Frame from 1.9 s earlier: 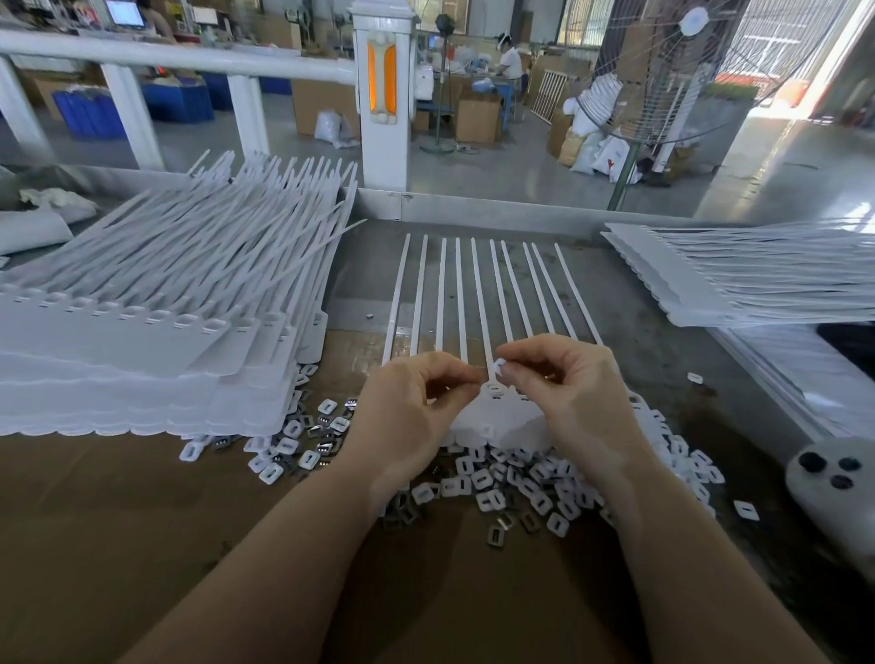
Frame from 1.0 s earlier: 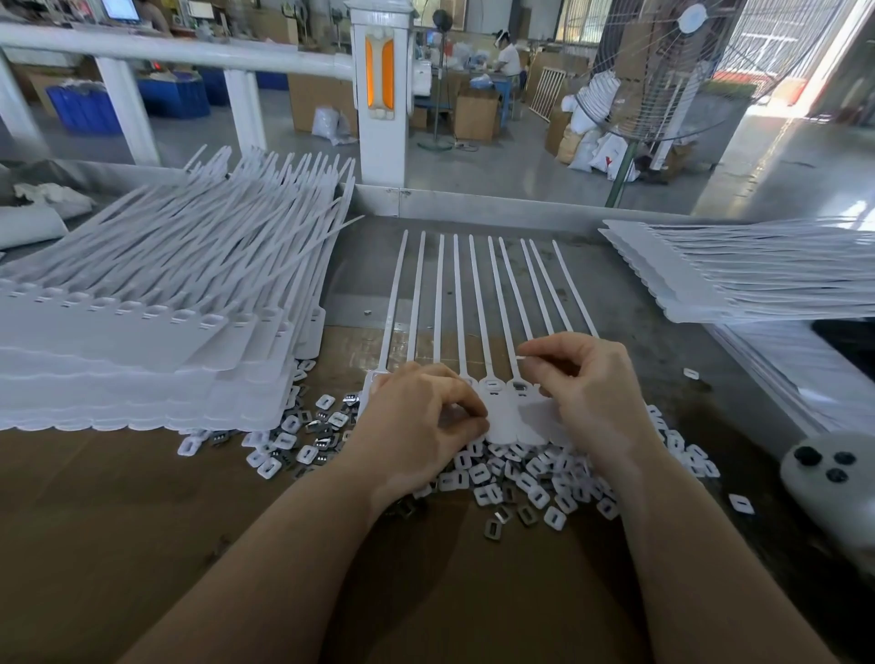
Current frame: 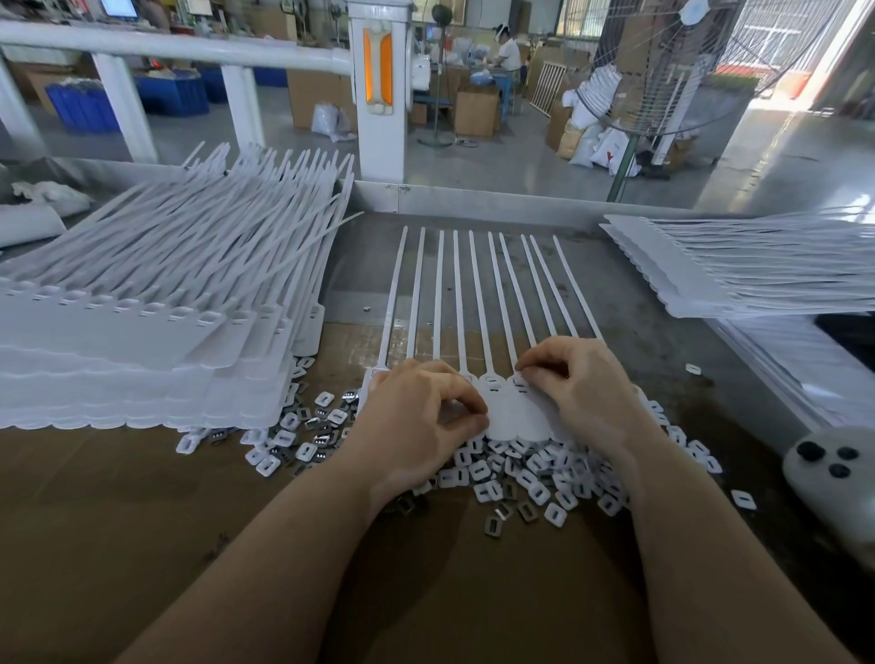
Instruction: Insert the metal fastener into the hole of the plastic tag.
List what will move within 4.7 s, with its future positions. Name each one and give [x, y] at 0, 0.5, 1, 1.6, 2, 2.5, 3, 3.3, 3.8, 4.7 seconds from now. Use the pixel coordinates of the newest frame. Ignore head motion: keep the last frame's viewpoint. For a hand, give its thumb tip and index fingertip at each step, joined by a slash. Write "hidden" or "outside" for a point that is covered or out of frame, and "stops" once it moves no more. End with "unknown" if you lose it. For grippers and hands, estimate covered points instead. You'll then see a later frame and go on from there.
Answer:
left hand: [494, 409]/[493, 405] [493, 409]/[494, 403] [492, 409]/[495, 403] [495, 410]/[495, 406] [492, 409]/[492, 404] [493, 409]/[494, 403] [492, 409]/[493, 405] [493, 411]/[495, 408] [499, 397]/[511, 389] [503, 374]/[507, 387]
right hand: [523, 364]/[511, 365] [545, 362]/[511, 361] [539, 408]/[501, 375] [561, 382]/[506, 363] [527, 392]/[480, 370] [553, 388]/[495, 376] [519, 382]/[481, 372] [520, 383]/[483, 372] [575, 344]/[535, 340] [530, 346]/[515, 338]

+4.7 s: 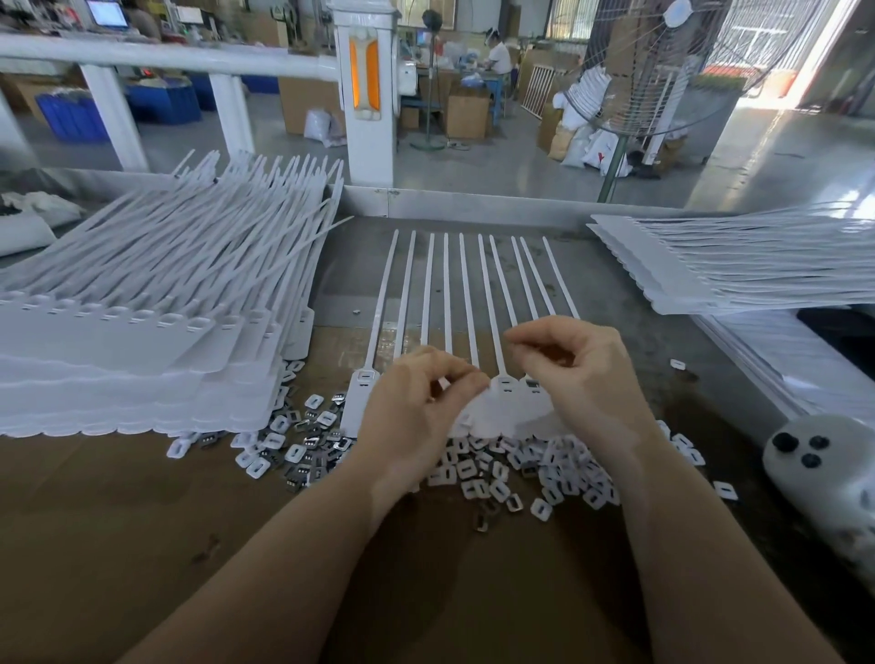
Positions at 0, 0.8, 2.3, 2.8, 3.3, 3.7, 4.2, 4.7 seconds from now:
small white-capped metal fastener: hidden [529, 347] [534, 379] [534, 379] hidden hidden hidden hidden
left hand: [488, 373]/[492, 385] [485, 390]/[490, 386] [488, 402]/[490, 395] [486, 403]/[489, 396] [486, 403]/[489, 395] [489, 402]/[489, 395] [483, 399]/[488, 393] [551, 471]/[542, 457]
right hand: [515, 345]/[500, 337] [530, 348]/[527, 342] [537, 370]/[524, 369] [544, 371]/[523, 363] [558, 379]/[520, 369] [574, 386]/[518, 374] [560, 376]/[523, 378] [573, 360]/[537, 359]

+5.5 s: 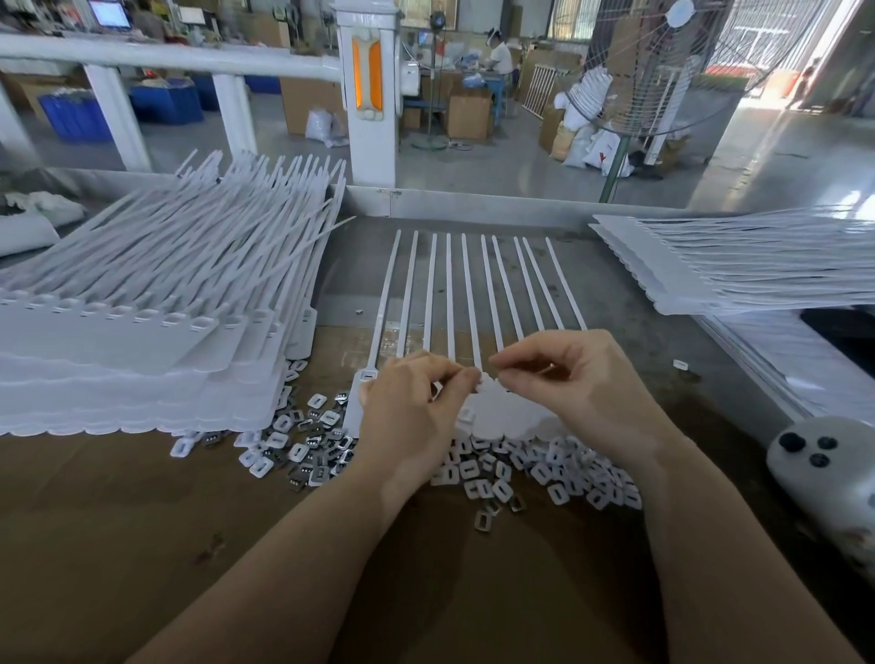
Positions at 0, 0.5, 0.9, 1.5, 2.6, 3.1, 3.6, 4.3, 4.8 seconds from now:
small white-capped metal fastener: [484, 376] [550, 361] [562, 380] hidden hidden [560, 387] [560, 387] hidden hidden
small white-capped metal fastener: hidden hidden hidden hidden hidden hidden [563, 494] [501, 376] [528, 361]
left hand: [479, 362]/[488, 380] [492, 389]/[498, 373] [493, 400]/[497, 381] [495, 404]/[496, 383] [493, 405]/[497, 383] [497, 405]/[502, 384] [592, 501]/[577, 472] [495, 366]/[500, 375] [495, 371]/[502, 367]
right hand: [497, 371]/[482, 363] [550, 357]/[543, 348] [563, 368]/[553, 369] [595, 382]/[551, 374] [610, 381]/[553, 382] [603, 373]/[558, 373] [607, 363]/[560, 359] [504, 375]/[492, 363] [528, 360]/[524, 355]

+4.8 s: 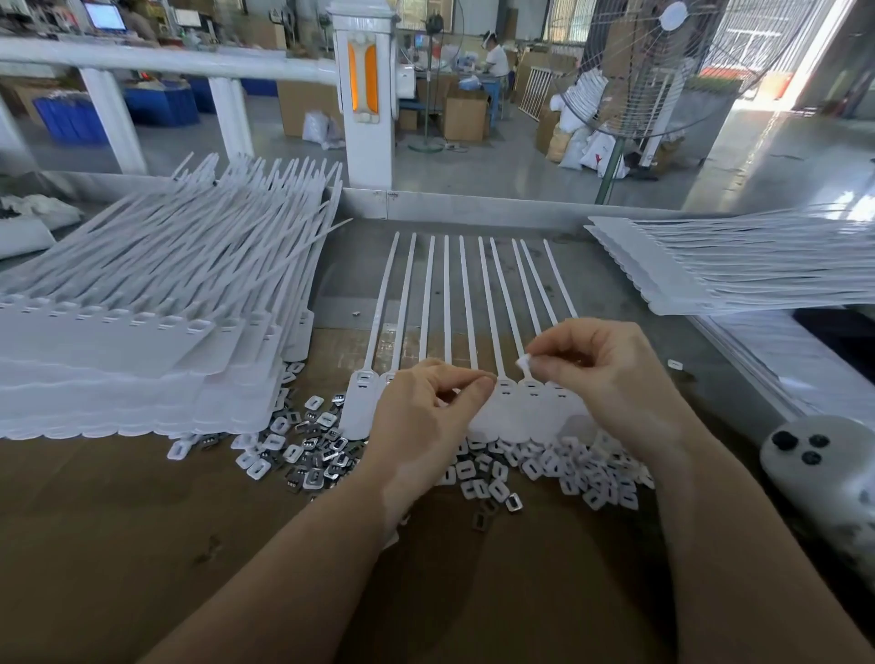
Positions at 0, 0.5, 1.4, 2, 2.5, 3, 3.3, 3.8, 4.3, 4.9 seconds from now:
small white-capped metal fastener: [524, 361] [578, 382] [578, 384] [580, 385] hidden hidden hidden hidden hidden hidden
left hand: [491, 372]/[498, 368] [490, 404]/[492, 380] [492, 407]/[492, 381] [490, 407]/[490, 381] [491, 407]/[489, 381] [491, 408]/[491, 382] [493, 407]/[497, 386] [564, 479]/[548, 441] [506, 393]/[513, 390] [493, 387]/[490, 372]
right hand: [523, 361]/[520, 356] [581, 368]/[570, 373] [579, 373]/[571, 376] [588, 378]/[571, 379] [626, 384]/[570, 385] [642, 379]/[584, 379] [639, 380]/[586, 371] [621, 372]/[580, 368] [549, 352]/[528, 343] [501, 378]/[490, 364]

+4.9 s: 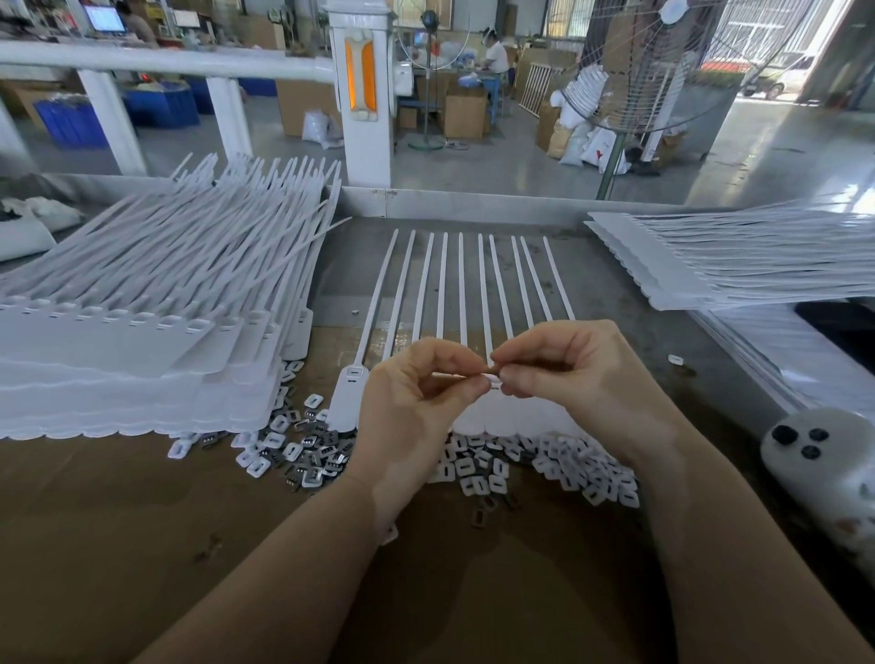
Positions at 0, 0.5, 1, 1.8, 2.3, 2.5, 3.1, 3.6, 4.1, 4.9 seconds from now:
small white-capped metal fastener: [492, 378] [496, 378] [491, 379] [583, 357] [604, 383] [603, 383] hidden hidden hidden hidden
left hand: [491, 383]/[488, 368] [493, 383]/[491, 370] [493, 388]/[485, 363] [497, 397]/[502, 391] [500, 406]/[505, 394] [500, 406]/[508, 395] [500, 411]/[516, 390] [498, 410]/[513, 391] [480, 392]/[505, 377] [476, 396]/[491, 382]
right hand: [499, 374]/[488, 360] [490, 390]/[485, 375] [496, 390]/[490, 375] [579, 351]/[577, 345] [603, 375]/[598, 380] [602, 378]/[598, 384] [649, 388]/[590, 383] [657, 388]/[592, 386] [606, 359]/[569, 353] [571, 349]/[568, 333]

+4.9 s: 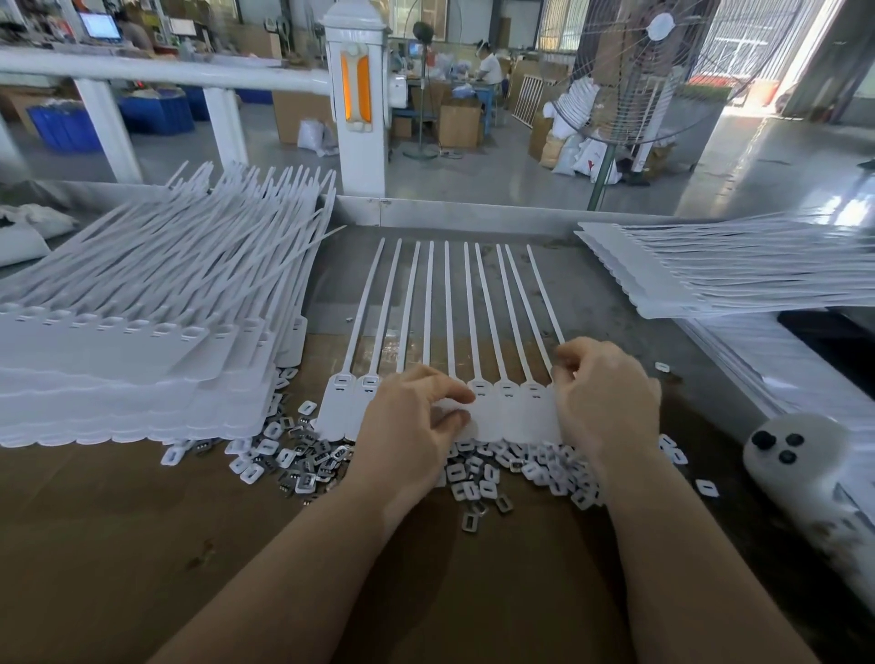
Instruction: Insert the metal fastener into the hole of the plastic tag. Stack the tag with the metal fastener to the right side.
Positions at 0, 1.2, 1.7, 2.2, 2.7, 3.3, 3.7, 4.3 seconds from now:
strip of white plastic seal tags: [453, 372] [449, 370] [453, 368] [466, 359] [496, 320] [504, 272] [573, 243] [574, 252]
left hand: [467, 402]/[482, 389] [468, 404]/[477, 391] [508, 411]/[515, 369] [476, 371]/[475, 387] [447, 351]/[427, 418] [445, 352]/[462, 374] [451, 361]/[466, 379] [460, 366]/[468, 375]
right hand: [560, 356]/[557, 341] [568, 346]/[575, 342] [558, 351]/[572, 339] [572, 354]/[583, 334] [599, 329]/[606, 305] [611, 318]/[632, 284] [645, 311]/[679, 291] [619, 332]/[654, 321]

